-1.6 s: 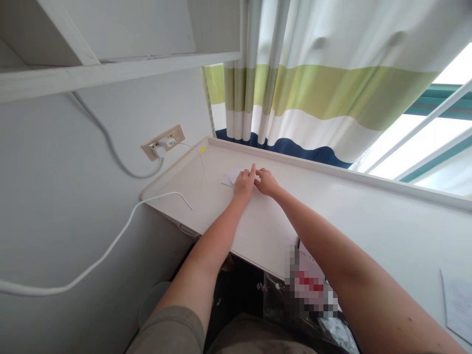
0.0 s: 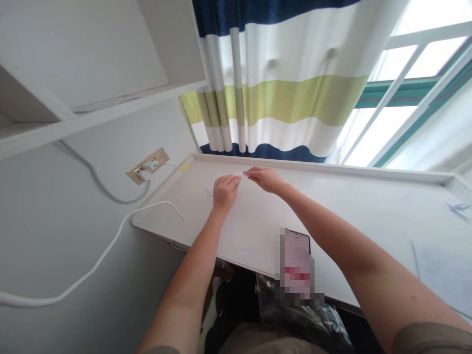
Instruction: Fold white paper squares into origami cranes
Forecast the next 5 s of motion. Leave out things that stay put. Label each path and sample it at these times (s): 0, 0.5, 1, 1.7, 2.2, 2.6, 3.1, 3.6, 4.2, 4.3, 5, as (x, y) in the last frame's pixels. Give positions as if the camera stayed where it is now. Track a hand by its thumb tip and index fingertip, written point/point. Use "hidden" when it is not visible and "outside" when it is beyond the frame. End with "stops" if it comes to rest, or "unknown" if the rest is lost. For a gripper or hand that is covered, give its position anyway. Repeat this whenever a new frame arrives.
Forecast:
white paper square: (243, 180) (304, 205) (308, 188) (307, 199) (303, 203) (307, 202) (307, 203) (305, 205) (304, 205) stops
left hand: (237, 181)/(242, 180) (300, 234)/(306, 199) (302, 192)/(296, 197) (301, 196)/(296, 198) (300, 213)/(304, 196) (293, 234)/(298, 193) (296, 237)/(306, 196) (295, 237)/(306, 196) (295, 232)/(305, 194) (294, 225)/(302, 192) (293, 199)/(293, 196)
right hand: (248, 177)/(241, 174) (315, 204)/(306, 199) (318, 192)/(312, 194) (314, 197)/(314, 197) (313, 201)/(313, 201) (314, 200)/(315, 200) (314, 201)/(315, 201) stops

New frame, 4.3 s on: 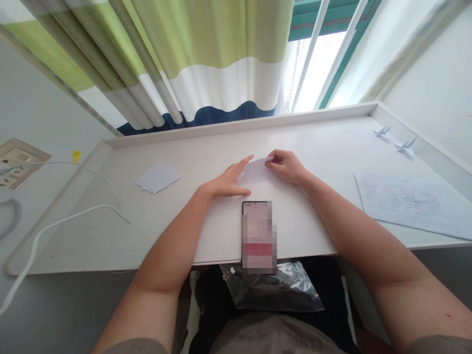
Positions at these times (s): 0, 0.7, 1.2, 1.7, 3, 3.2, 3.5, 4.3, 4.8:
left hand: (251, 197)/(254, 156) (245, 167)/(246, 164) (247, 161)/(245, 165) (247, 161)/(247, 162) (248, 173)/(250, 173) (249, 174)/(250, 174) (250, 179)/(253, 171) (247, 175)/(247, 178) (246, 174)/(251, 174)
right hand: (267, 164)/(267, 164) (264, 164)/(266, 165) (265, 162)/(266, 166) (266, 163)/(263, 165) (260, 172)/(257, 173) (260, 175)/(256, 172) (260, 176)/(254, 173) (260, 177)/(259, 180) (260, 179)/(257, 177)

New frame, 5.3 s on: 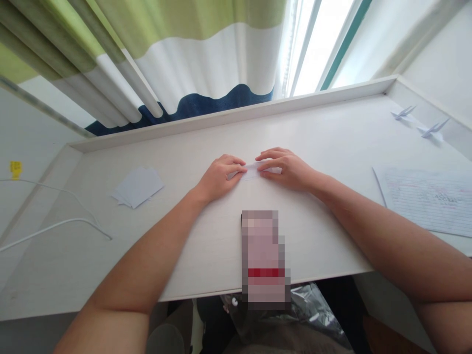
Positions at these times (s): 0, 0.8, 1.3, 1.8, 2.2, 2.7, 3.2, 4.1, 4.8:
white paper square: (251, 171) (253, 171) (259, 150) (257, 167) (256, 167) (257, 169) (258, 167) (254, 164) (252, 162)
left hand: (242, 174)/(248, 174) (245, 180)/(248, 181) (249, 165)/(244, 164) (259, 170)/(255, 174) (258, 168)/(257, 170) (259, 169)/(257, 173) (258, 169)/(256, 178) (252, 162)/(248, 174) (250, 160)/(246, 173)
right hand: (261, 173)/(255, 175) (263, 173)/(256, 171) (261, 163)/(263, 150) (259, 157)/(259, 164) (258, 158)/(262, 164) (259, 156)/(262, 164) (260, 154)/(264, 162) (253, 171)/(260, 177) (253, 173)/(262, 179)

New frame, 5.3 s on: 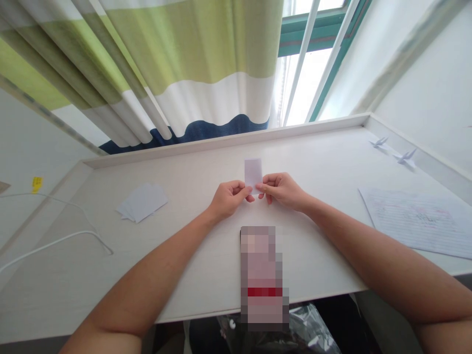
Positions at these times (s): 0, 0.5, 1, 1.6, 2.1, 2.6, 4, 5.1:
white paper square: (253, 177) (257, 183) (261, 186) (257, 180) (253, 182) (255, 177) (249, 181) (255, 175)
left hand: (256, 188)/(249, 196) (259, 193)/(249, 202) (260, 196)/(250, 206) (254, 186)/(246, 195) (252, 186)/(247, 193) (248, 177)/(246, 185) (258, 191)/(252, 199) (241, 181)/(241, 181)
right hand: (253, 186)/(261, 194) (257, 177)/(266, 190) (263, 171)/(272, 184) (268, 165)/(266, 182) (263, 173)/(262, 179) (255, 183)/(261, 189) (251, 189)/(261, 202) (262, 174)/(270, 186)

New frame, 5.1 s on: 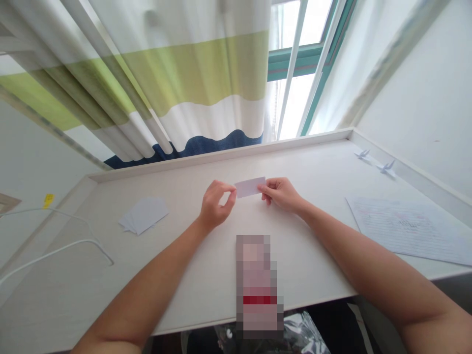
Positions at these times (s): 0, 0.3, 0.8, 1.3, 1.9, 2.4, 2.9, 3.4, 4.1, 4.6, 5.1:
white paper square: (250, 187) (251, 192) (253, 194) (250, 194) (248, 194) (252, 202) (257, 195) (247, 194) (247, 195) (249, 200) (250, 200)
left hand: (237, 192)/(237, 192) (246, 206)/(254, 202) (245, 210)/(254, 205) (240, 207)/(243, 210) (239, 201)/(240, 195) (241, 205)/(245, 202) (243, 205)/(242, 205) (246, 199)/(245, 192) (243, 194)/(243, 192) (233, 198)/(240, 196) (244, 196)/(242, 197)
right hand: (256, 185)/(264, 196) (258, 194)/(265, 196) (257, 195)/(253, 184) (257, 196)/(255, 187) (258, 195)/(257, 189) (261, 193)/(260, 198) (256, 194)/(260, 180) (252, 194)/(253, 180) (253, 193)/(253, 193) (256, 186)/(260, 194) (250, 199)/(251, 196)

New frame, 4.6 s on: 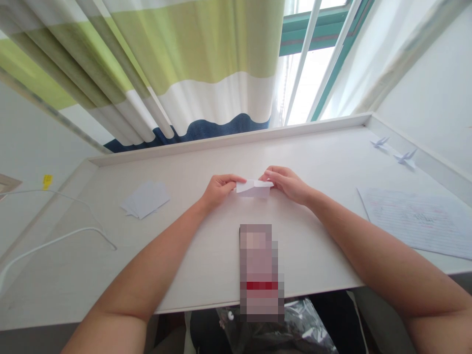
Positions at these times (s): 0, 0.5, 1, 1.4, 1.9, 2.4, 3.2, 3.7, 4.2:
white paper square: (253, 188) (255, 188) (254, 188) (256, 190) (257, 184) (251, 181) (252, 175) (250, 180) (254, 184)
left hand: (236, 185)/(244, 184) (249, 183)/(246, 185) (250, 188)/(245, 186) (249, 184)/(247, 180) (252, 185)/(246, 174) (245, 179)/(241, 176) (251, 181)/(249, 177) (251, 183)/(245, 177) (246, 189)/(251, 191)
right hand: (262, 174)/(265, 182) (255, 187)/(255, 185) (255, 187)/(255, 185) (255, 186)/(254, 186) (269, 161)/(259, 177) (265, 178)/(259, 168) (257, 178)/(259, 174) (258, 183)/(259, 168) (260, 188)/(259, 177)

